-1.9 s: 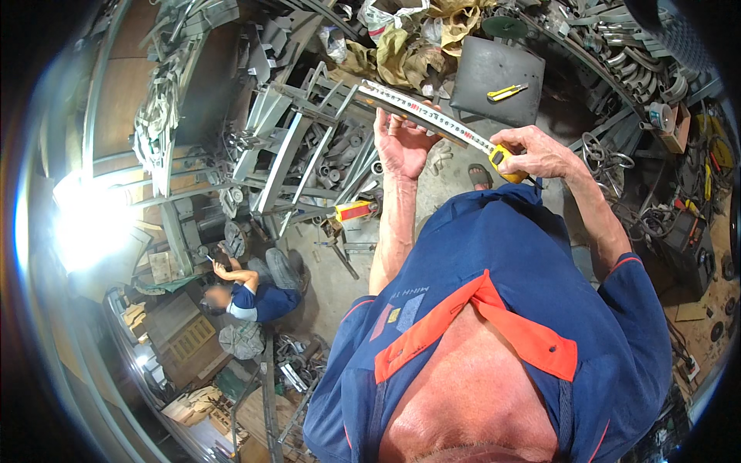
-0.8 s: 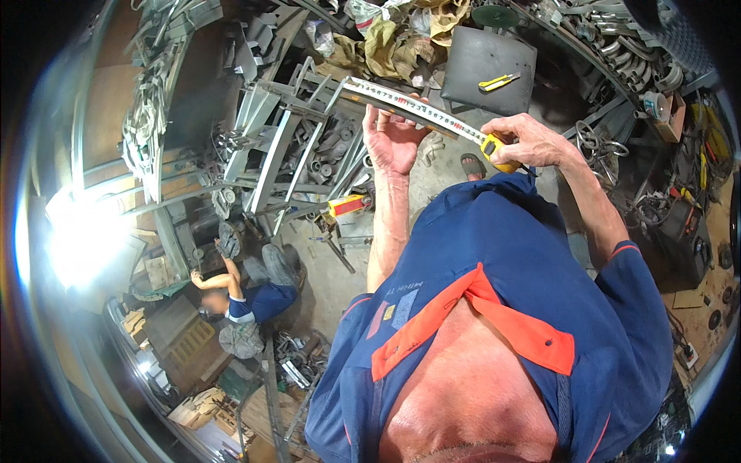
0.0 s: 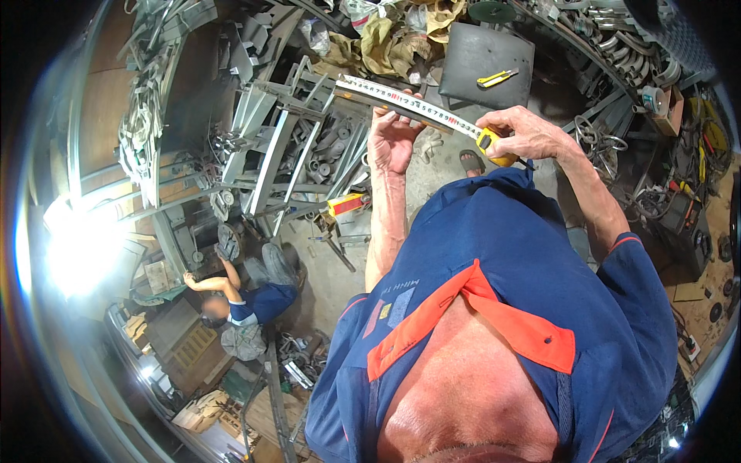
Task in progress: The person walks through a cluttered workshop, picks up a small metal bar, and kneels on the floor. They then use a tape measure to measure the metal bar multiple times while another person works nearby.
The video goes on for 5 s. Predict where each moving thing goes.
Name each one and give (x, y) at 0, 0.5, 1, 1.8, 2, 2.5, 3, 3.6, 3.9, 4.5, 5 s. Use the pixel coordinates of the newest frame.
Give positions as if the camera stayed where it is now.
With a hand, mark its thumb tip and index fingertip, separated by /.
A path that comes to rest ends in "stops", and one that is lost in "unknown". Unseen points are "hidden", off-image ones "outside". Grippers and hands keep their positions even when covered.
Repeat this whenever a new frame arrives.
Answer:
flat metal bar: (394, 108) (393, 109) (393, 110) (391, 109) (390, 108) (383, 100) (377, 98) (383, 99) (382, 100) (377, 102) (376, 104)
yellow tape measure: (496, 147) (494, 147) (494, 149) (494, 147) (493, 147) (538, 161) (537, 163) (511, 152) (508, 153) (524, 162) (525, 161)
left hand: (392, 116)/(386, 99) (389, 115)/(384, 103) (387, 118)/(385, 101) (385, 118)/(385, 98) (384, 118)/(382, 99) (376, 115)/(374, 106) (369, 110)/(368, 103) (376, 110)/(375, 100) (376, 111)/(376, 99) (369, 114)/(369, 97) (369, 116)/(368, 98)
right hand: (495, 154)/(480, 132) (491, 153)/(481, 135) (494, 156)/(479, 134) (490, 154)/(481, 136) (490, 153)/(480, 136) (543, 168)/(523, 142) (541, 171)/(520, 146) (517, 160)/(497, 139) (514, 160)/(496, 140) (530, 170)/(509, 146) (531, 169)/(511, 146)

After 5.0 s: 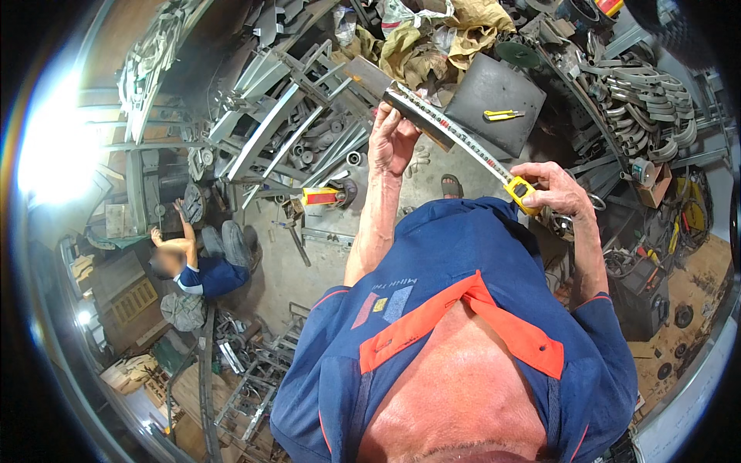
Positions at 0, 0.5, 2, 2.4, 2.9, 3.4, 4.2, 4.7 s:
flat metal bar: (402, 103) (404, 104) (363, 168) (390, 202) (416, 173) (420, 124) (369, 123) (394, 126)
yellow tape measure: (522, 194) (523, 194) (500, 183) (501, 163) (488, 132) (458, 144) (482, 179) (453, 155)
left hand: (393, 112)/(396, 95) (392, 113)/(394, 95) (356, 171)/(357, 166) (387, 205)/(388, 200) (411, 178)/(414, 175) (415, 127)/(420, 123) (361, 129)/(371, 120) (388, 131)/(390, 124)
right hand: (527, 202)/(512, 178) (527, 203)/(511, 178) (509, 176)/(497, 168) (497, 158)/(501, 153) (489, 129)/(483, 123) (461, 148)/(448, 131) (486, 186)/(473, 169) (455, 153)/(441, 143)

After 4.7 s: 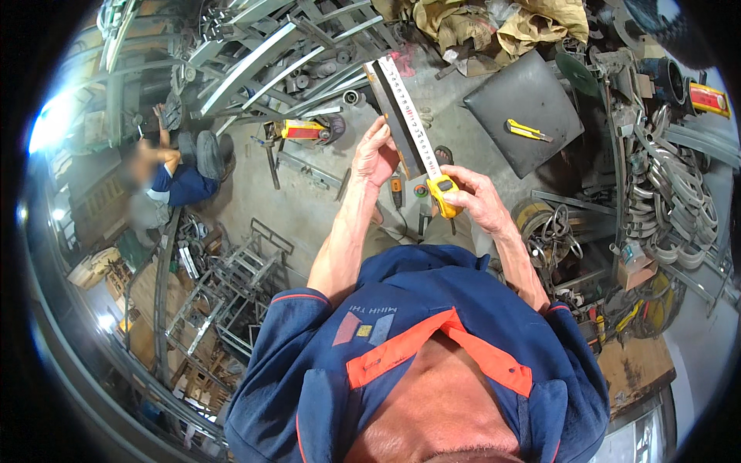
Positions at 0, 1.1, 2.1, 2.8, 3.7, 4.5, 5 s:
flat metal bar: (393, 119) (395, 129) (395, 133) (399, 130) (402, 136) (408, 139) (409, 140)
yellow tape measure: (445, 194) (448, 191) (444, 195) (447, 193) (452, 200) (461, 209) (461, 209)
left hand: (383, 126)/(390, 112) (399, 148)/(394, 120) (406, 158)/(393, 124) (411, 155)/(395, 127) (413, 159)/(401, 127) (414, 159)/(406, 131) (409, 152)/(406, 132)
right hand: (447, 197)/(438, 171) (441, 197)/(442, 172) (438, 201)/(438, 175) (440, 199)/(443, 171) (444, 205)/(444, 180) (458, 214)/(457, 190) (458, 217)/(457, 191)

